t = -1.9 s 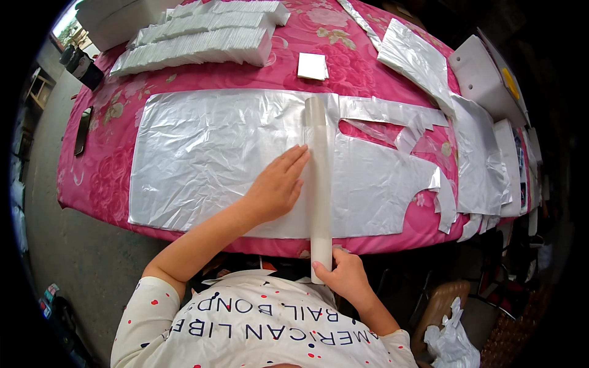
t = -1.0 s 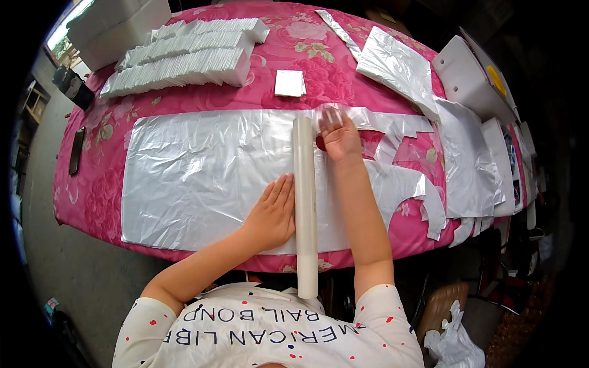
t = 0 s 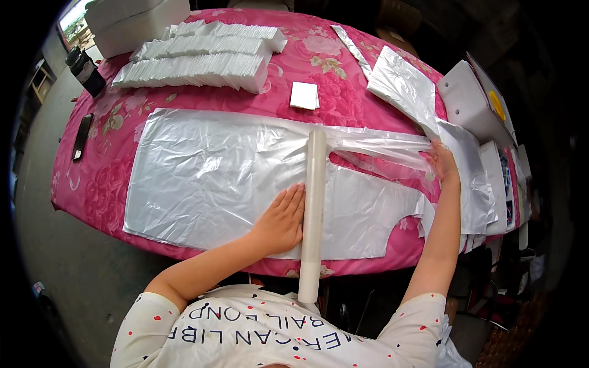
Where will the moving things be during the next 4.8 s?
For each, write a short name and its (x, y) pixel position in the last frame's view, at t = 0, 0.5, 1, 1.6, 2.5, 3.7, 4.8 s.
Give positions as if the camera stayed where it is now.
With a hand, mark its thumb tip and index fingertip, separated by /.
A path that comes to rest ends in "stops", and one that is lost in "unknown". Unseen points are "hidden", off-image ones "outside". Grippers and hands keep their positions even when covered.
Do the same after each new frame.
cream plastic tube: (314, 216) (314, 216) (314, 216) (314, 216) (314, 216) (181, 197) (200, 174)
thin white plastic apron: (271, 184) (269, 186) (271, 184) (272, 184) (255, 179) (184, 187) (203, 156)
right hand: (432, 138)/(431, 139) (457, 132)/(448, 140) (332, 150)/(322, 150) (424, 144)/(423, 136) (222, 219)/(216, 187) (201, 229)/(187, 206) (176, 186)/(186, 165)

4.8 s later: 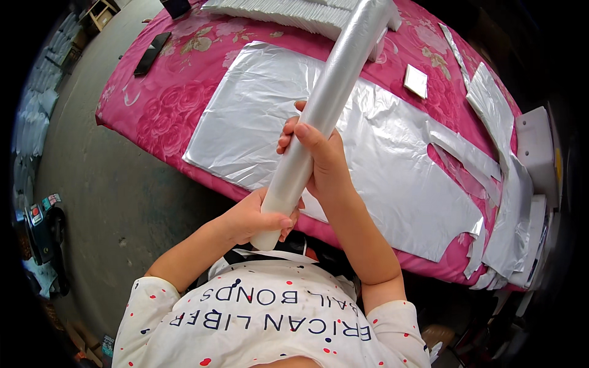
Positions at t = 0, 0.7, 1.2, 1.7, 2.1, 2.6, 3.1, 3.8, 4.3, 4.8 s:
cream plastic tube: (318, 120) (307, 184) (297, 194) (264, 224) (325, 205) (355, 178) (355, 191) (428, 151) (373, 132) (384, 110)
thin white plastic apron: (327, 101) (321, 173) (315, 182) (391, 163) (354, 154) (362, 144) (348, 157) (348, 159) (340, 166) (343, 168)
left hand: (292, 224)/(301, 207) (269, 224)/(276, 229) (266, 240)/(268, 233) (218, 256)/(231, 251) (283, 204)/(300, 178) (313, 232)/(336, 195) (330, 260)/(344, 219) (318, 253)/(345, 214) (322, 239)/(345, 220) (307, 239)/(325, 230)
right hand: (298, 123)/(298, 105) (381, 108)/(377, 106) (368, 136)/(368, 143) (453, 138)/(452, 141) (415, 117)/(413, 120) (400, 113)/(399, 117) (356, 196)/(363, 173) (420, 160)/(434, 143) (362, 138)/(366, 113) (352, 206)/(336, 184)

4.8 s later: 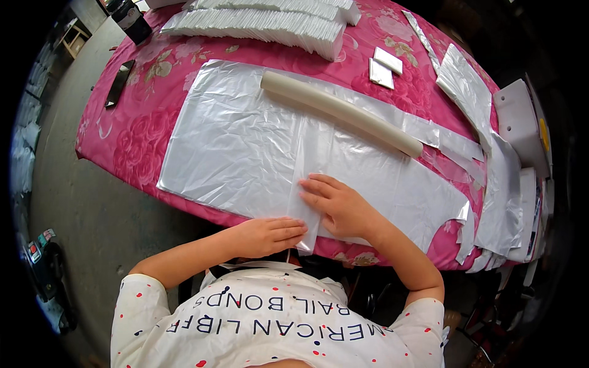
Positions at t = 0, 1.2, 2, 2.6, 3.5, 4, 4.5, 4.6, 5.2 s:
thin white plastic apron: (311, 175) (316, 152) (316, 192) (318, 157) (327, 167) (279, 192) (281, 195) (316, 122) (384, 74)
left hand: (285, 249)/(301, 237) (311, 202)/(315, 163) (301, 213)/(314, 191) (302, 164)/(293, 132) (335, 195)/(320, 137) (248, 242)/(254, 244) (247, 233)/(247, 223) (247, 233)/(248, 220) (258, 238)/(264, 225)
right hand: (325, 211)/(305, 191) (323, 176)/(331, 163) (332, 197)/(321, 192) (328, 160)/(331, 172) (333, 179)/(341, 165) (249, 200)/(256, 165) (293, 194)/(295, 189) (334, 123)/(339, 121) (381, 139)/(389, 120)

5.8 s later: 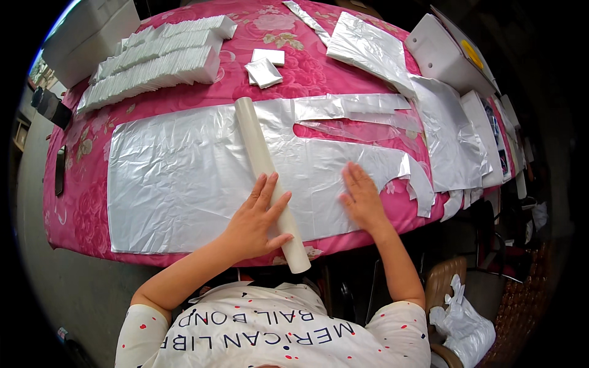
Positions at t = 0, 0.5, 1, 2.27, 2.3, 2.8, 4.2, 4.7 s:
cream plastic tube: (270, 182) (282, 190) (282, 190) (287, 193) (287, 193) (286, 193) (286, 193) (230, 196)
thin white plastic apron: (253, 175) (253, 175) (253, 175) (253, 175) (253, 175) (243, 176) (246, 176) (226, 174)
small white plastic scrap: (421, 186) (418, 175) (284, 233) hidden hidden hidden hidden hidden
left hand: (289, 235)/(289, 194) (297, 247)/(302, 208) (286, 216)/(291, 207) (276, 208)/(273, 175) (276, 208)/(273, 175) (274, 205)/(271, 174) (250, 106)/(264, 112) (171, 123)/(188, 120)
right hand: (342, 196)/(345, 170) (416, 176)/(419, 174) (284, 250)/(278, 232) (290, 224)/(305, 234) (288, 208)/(303, 221) (337, 92)/(331, 86) (302, 197)/(300, 168) (205, 234)/(191, 197)

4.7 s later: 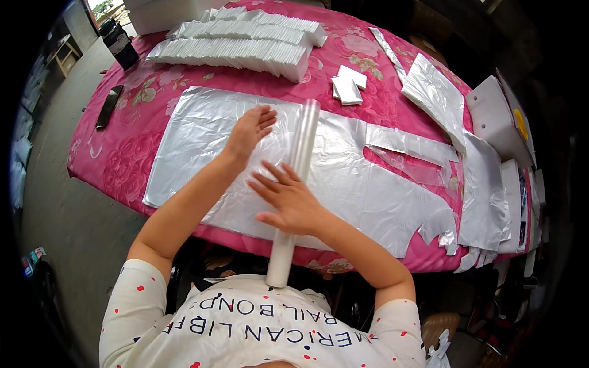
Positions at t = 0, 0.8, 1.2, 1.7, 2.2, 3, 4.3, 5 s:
cream plastic tube: (294, 191) (170, 156) (200, 141) (257, 157) (247, 220) (232, 244) (283, 203) (318, 215)
thin white plastic apron: (276, 170) (171, 150) (199, 121) (261, 139) (259, 206) (313, 182) (296, 181) (299, 188)
left hand: (255, 105)/(268, 108) (175, 223)/(151, 198) (202, 233)/(211, 206) (233, 208)/(249, 202) (219, 258)/(235, 262) (196, 286)/(211, 279) (282, 275)/(295, 237) (279, 263)/(304, 242)
right hand: (255, 219)/(251, 180) (163, 155)/(172, 120) (184, 119)/(198, 104) (239, 154)/(249, 143) (322, 126)/(321, 125) (370, 134)/(368, 139) (309, 190)/(310, 158) (327, 227)/(321, 201)

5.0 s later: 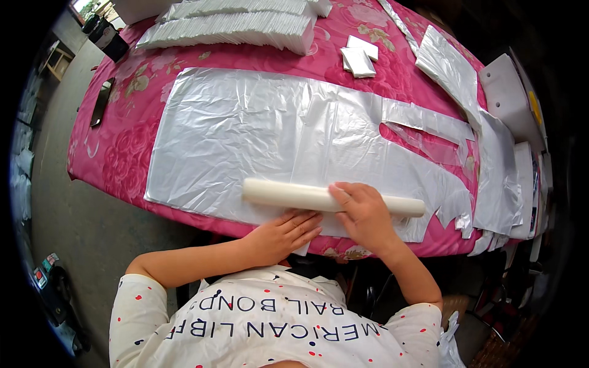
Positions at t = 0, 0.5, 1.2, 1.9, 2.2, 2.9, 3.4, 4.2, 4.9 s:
cream plastic tube: (333, 199) (338, 105) (334, 110) stops
thin white plastic apron: (312, 170) (309, 170) (305, 200) (317, 155) (314, 153) (309, 196) (312, 164) (324, 168) (222, 227)
left hand: (293, 249)/(318, 227) (291, 253)/(313, 234) (293, 226)/(306, 187) (308, 211)/(308, 169) (302, 191)/(310, 159) (284, 207)/(306, 183) (296, 167)/(286, 133) (329, 200)/(312, 141) (228, 244)/(234, 242)
right hand: (342, 211)/(336, 183) (341, 110)/(333, 86) (323, 204)/(315, 191) (321, 183)/(332, 164) (326, 178)/(319, 155) (326, 200)/(317, 190) (322, 168)/(327, 180) (331, 184)/(339, 174) (215, 251)/(205, 228)

